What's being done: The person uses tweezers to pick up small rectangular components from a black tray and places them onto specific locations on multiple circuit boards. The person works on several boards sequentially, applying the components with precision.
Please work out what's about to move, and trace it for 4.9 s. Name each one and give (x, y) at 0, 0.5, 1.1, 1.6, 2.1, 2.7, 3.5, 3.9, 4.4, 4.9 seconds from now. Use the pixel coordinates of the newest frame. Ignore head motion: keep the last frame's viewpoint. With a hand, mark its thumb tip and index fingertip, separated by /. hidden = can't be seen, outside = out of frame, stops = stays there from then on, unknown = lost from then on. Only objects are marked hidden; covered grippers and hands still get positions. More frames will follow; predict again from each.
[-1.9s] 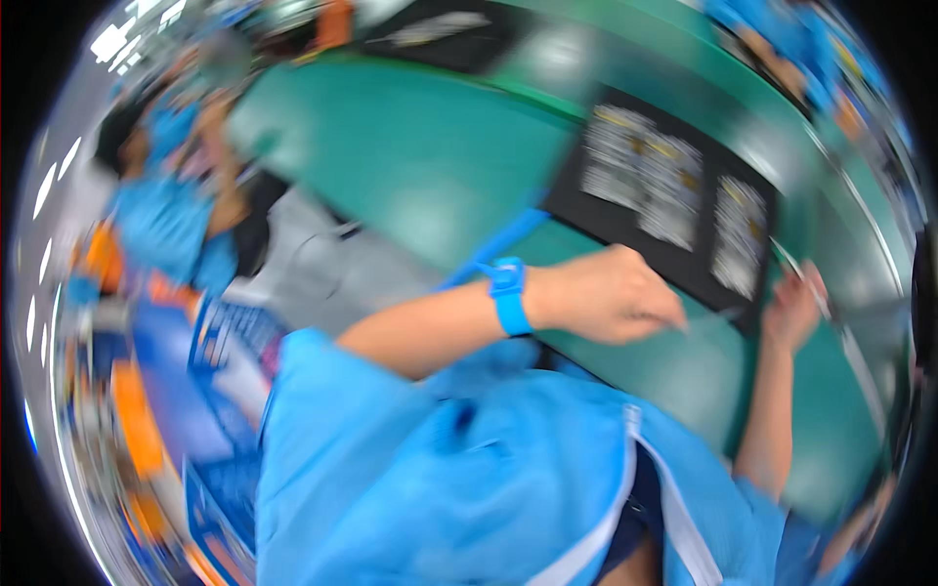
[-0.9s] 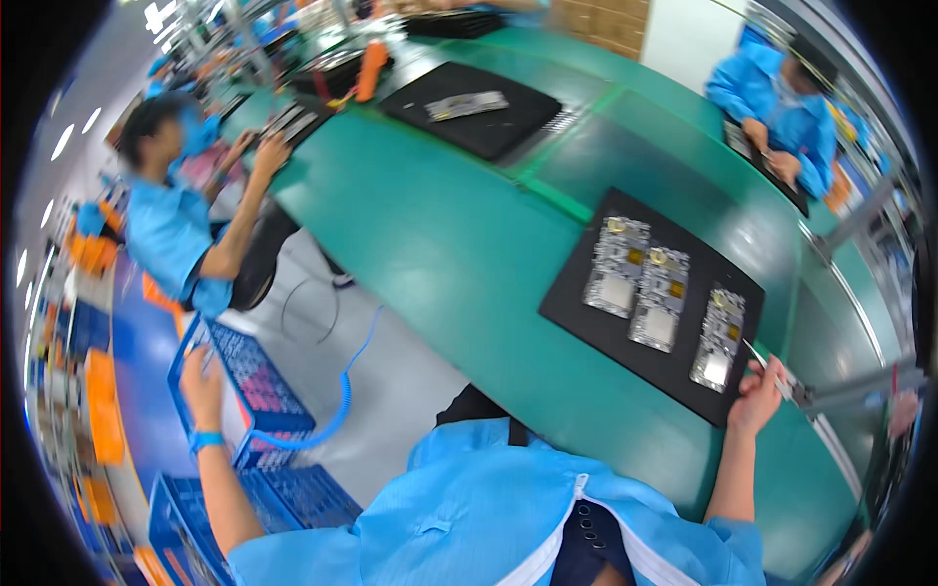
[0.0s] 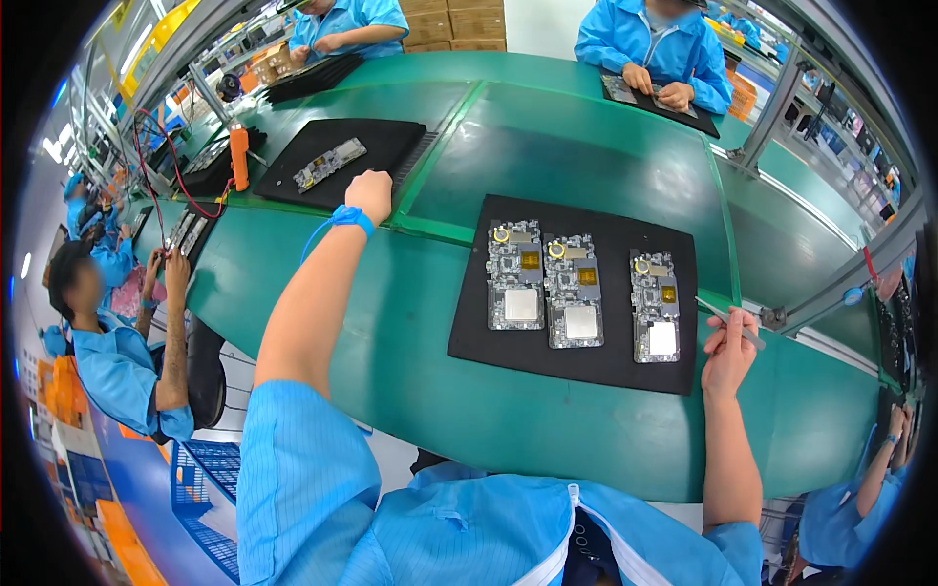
metal tweezers: (730, 322) (647, 360) (647, 343) (633, 362) (640, 358) (628, 337) (685, 444) (672, 462) stops
clear sheet of black adhesive strips: (412, 158) (511, 439) (552, 427) (539, 425) (506, 373) (571, 404) (604, 426) stops
black foam tray with three circuit boards: (577, 293) (577, 293) (587, 292) (587, 306) (601, 296) (583, 290) (569, 327) stops
left hand: (377, 197)/(378, 191) (418, 410)/(438, 412) (493, 438)/(513, 406) (470, 436)/(476, 398) (461, 417)/(463, 420) (628, 398)/(626, 384) (590, 495)/(614, 462) (582, 490)/(609, 466) (577, 492)/(598, 472) (579, 493)/(600, 472)
right hand: (739, 313)/(730, 308) (633, 390)/(638, 378) (644, 380)/(650, 389) (631, 398)/(639, 408) (635, 399)/(646, 401) (627, 390)/(635, 390) (742, 439)/(678, 428) (679, 458)/(672, 458) (670, 461)/(671, 457) (670, 461)/(670, 458)

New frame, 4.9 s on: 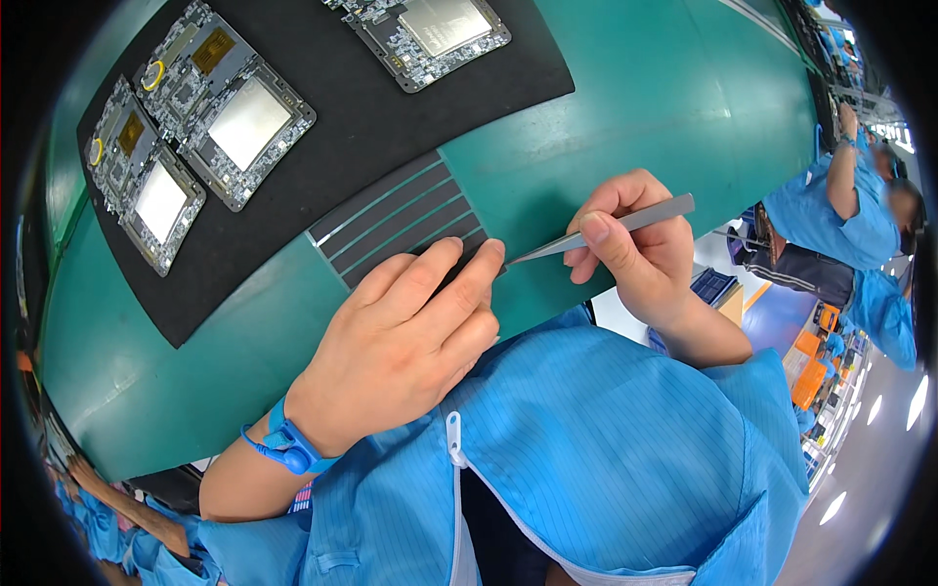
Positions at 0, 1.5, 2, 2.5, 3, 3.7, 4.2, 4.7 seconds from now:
metal tweezers: (598, 230) (308, 10) (302, 26) (301, 25) (300, 30) (308, 103) (298, 95) (597, 233)
left hand: (467, 343)/(472, 300) (317, 211)/(264, 157) (315, 210)/(268, 159) (310, 211)/(269, 161) (308, 215)/(272, 159) (309, 227)/(270, 159) (311, 233)/(275, 172) (406, 336)/(442, 286)
right hand: (592, 227)/(588, 215) outside/(304, 1) outside/(306, 2) outside/(305, 4) (284, 13)/(300, 14) (282, 122)/(280, 103) (284, 113)/(285, 87) (614, 216)/(605, 208)

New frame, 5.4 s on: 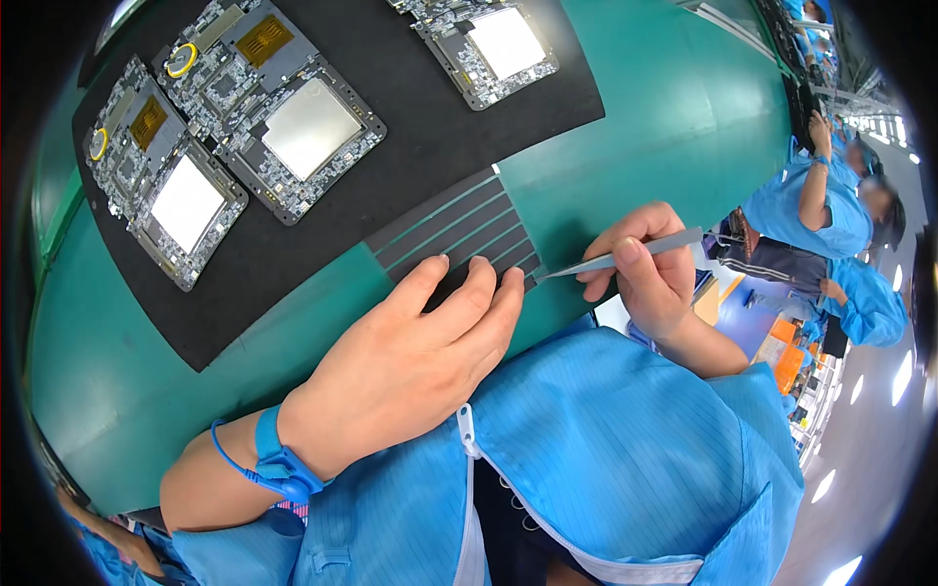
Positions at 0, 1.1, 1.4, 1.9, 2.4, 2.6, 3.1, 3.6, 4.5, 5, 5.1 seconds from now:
metal tweezers: (619, 256) (216, 160) (205, 170) (191, 188) (199, 181) (186, 221) (194, 271) (648, 117) (738, 142) (771, 156) (763, 189)
black foam tray with three circuit boards: (315, 132) (315, 132) (315, 132) (315, 132) (315, 132) (315, 132) (315, 132) (315, 132) (689, 120) (720, 124) (730, 126)
small black adhesive pad: (529, 283) (202, 233) (195, 237) (186, 250) (180, 255) (177, 257) (177, 257) hidden hidden hidden hidden
left hand: (473, 345)/(502, 295) (275, 306)/(227, 275) (270, 313)/(219, 284) (247, 314)/(219, 305) (267, 322)/(217, 287) (275, 331)/(216, 286) (274, 333)/(218, 290) (114, 330)/(92, 292) (490, 2)/outside (153, 24)/(143, 24) (171, 58)/(158, 59)
right hand: (628, 245)/(618, 241) (188, 127)/(215, 111) (176, 143)/(204, 121) (160, 165)/(192, 138) (174, 161)/(198, 134) (165, 210)/(180, 172) (187, 273)/(180, 244) (653, 43)/(614, 19) (761, 175)/(757, 175) (773, 122)/(736, 91) (791, 146)/(728, 108)

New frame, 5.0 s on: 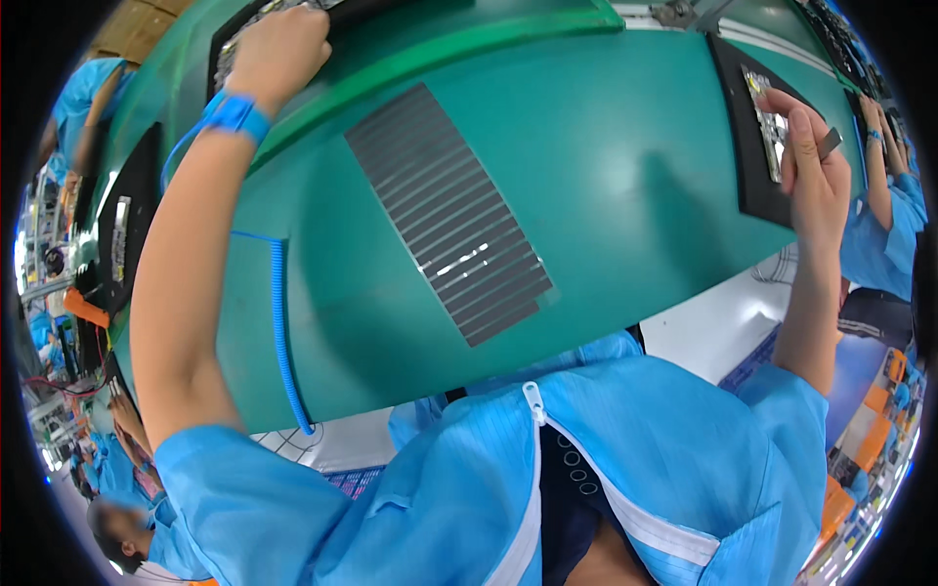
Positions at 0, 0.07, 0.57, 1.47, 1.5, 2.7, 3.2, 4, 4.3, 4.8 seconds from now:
metal tweezers: (811, 152) (800, 180) (634, 267) (633, 285) (637, 276) (556, 125) (560, 127) (551, 151) (557, 161) (554, 176)
black foam tray with three circuit boards: (315, 18) (342, 21) (427, 172) stops
small black adhesive pad: hidden hidden hidden (551, 318) (555, 308) (478, 162) (475, 154) stops
left hand: (312, 40)/(303, 38) (331, 67)/(320, 66) (487, 327)/(500, 298) (512, 347)/(526, 316) (512, 348)/(525, 317) (501, 256)/(498, 198) (497, 254)/(499, 200) (499, 263)/(497, 207) (498, 262)/(496, 205) (492, 257)/(498, 202)
right hand: (800, 114)/(770, 95) (811, 127)/(756, 108) (620, 260)/(621, 266) (643, 262)/(637, 247) (656, 258)/(647, 241) (558, 92)/(557, 101) (561, 102)/(562, 101) (541, 147)/(551, 128) (535, 156)/(551, 142) (519, 171)/(537, 159)

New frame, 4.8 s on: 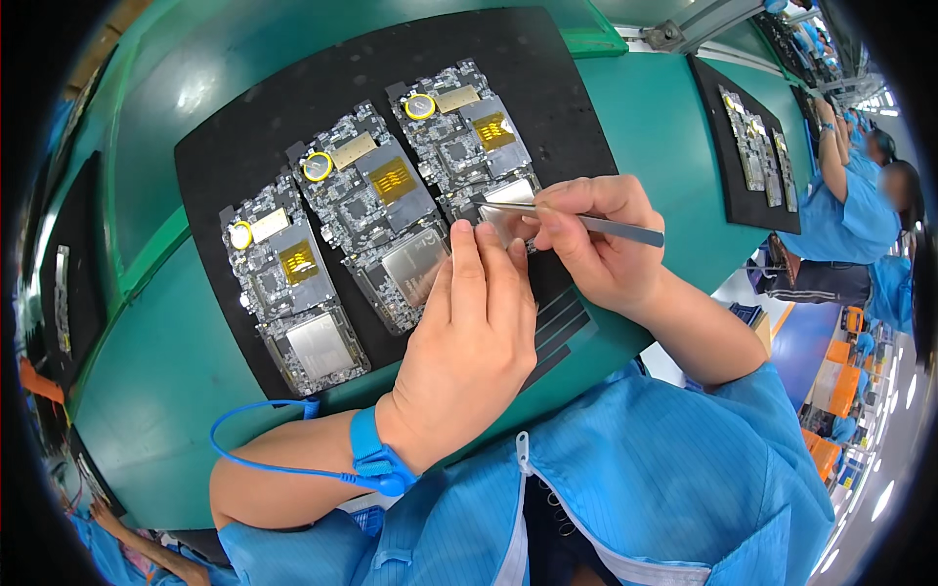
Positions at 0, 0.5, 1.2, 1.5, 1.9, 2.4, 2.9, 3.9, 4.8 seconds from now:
metal tweezers: (575, 220) (649, 282) (640, 314) (638, 318) (661, 294) (488, 191) (485, 194) (482, 257) (638, 330)
small black adhesive pad: hidden hidden (561, 351) (560, 352) (584, 337) (409, 256) (403, 256) (390, 257) (390, 257)
left hand: (503, 310)/(504, 249) (521, 397)/(540, 349) (517, 414)/(540, 368) (517, 414)/(541, 368) (511, 414)/(535, 369) (447, 351)/(422, 303) (433, 344)/(419, 308) (428, 349)/(421, 304) (510, 411)/(539, 366)
right hand: (535, 217)/(554, 202) (655, 266)/(652, 255) (635, 309)/(634, 299) (631, 314)/(634, 304) (685, 263)/(675, 256) (482, 153)/(481, 153) (483, 156)/(482, 153) (462, 252)/(469, 245) (634, 325)/(638, 307)

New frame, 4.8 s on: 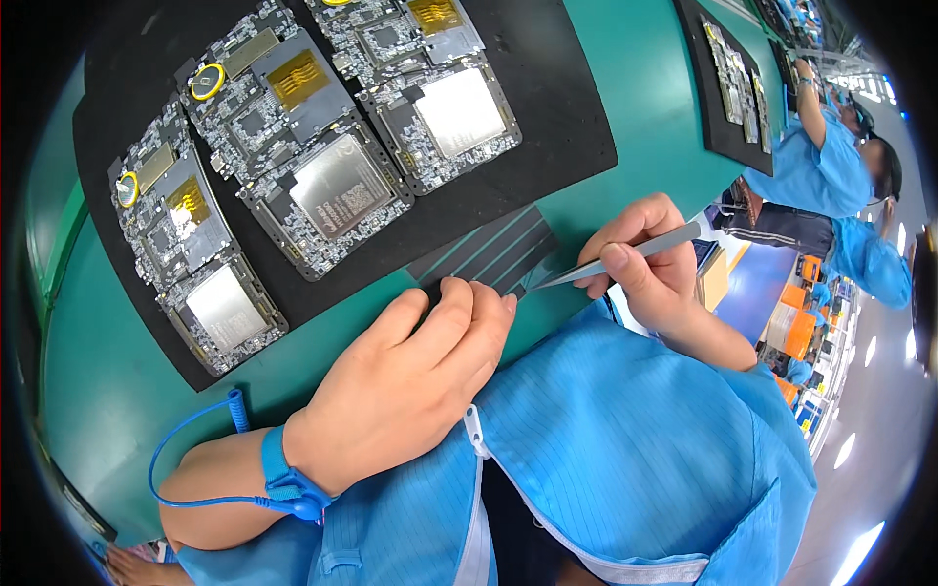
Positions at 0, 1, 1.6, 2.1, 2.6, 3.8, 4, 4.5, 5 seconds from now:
metal tweezers: (616, 259) (623, 178) (319, 186) (317, 197) (327, 197) (323, 278) (328, 296) (549, 171) hidden
small black adhesive pad: (517, 292) (522, 221) (284, 266) (283, 264) (289, 262) (277, 268) (277, 268) hidden hidden
left hand: (466, 361)/(497, 305) (231, 312)/(181, 300) (335, 346)/(298, 316) (339, 339)/(296, 310) (348, 336)/(303, 307) (340, 345)/(302, 317) (338, 347)/(298, 317) (318, 346)/(289, 315) (156, 331)/(144, 297)
right hand: (612, 254)/(614, 233) (666, 133)/(641, 114) (295, 150)/(309, 120) (299, 170)/(315, 136) (310, 175)/(325, 140) (309, 290)/(310, 284) (307, 313)/(313, 303) (576, 113)/(566, 89) (678, 97)/(645, 84)

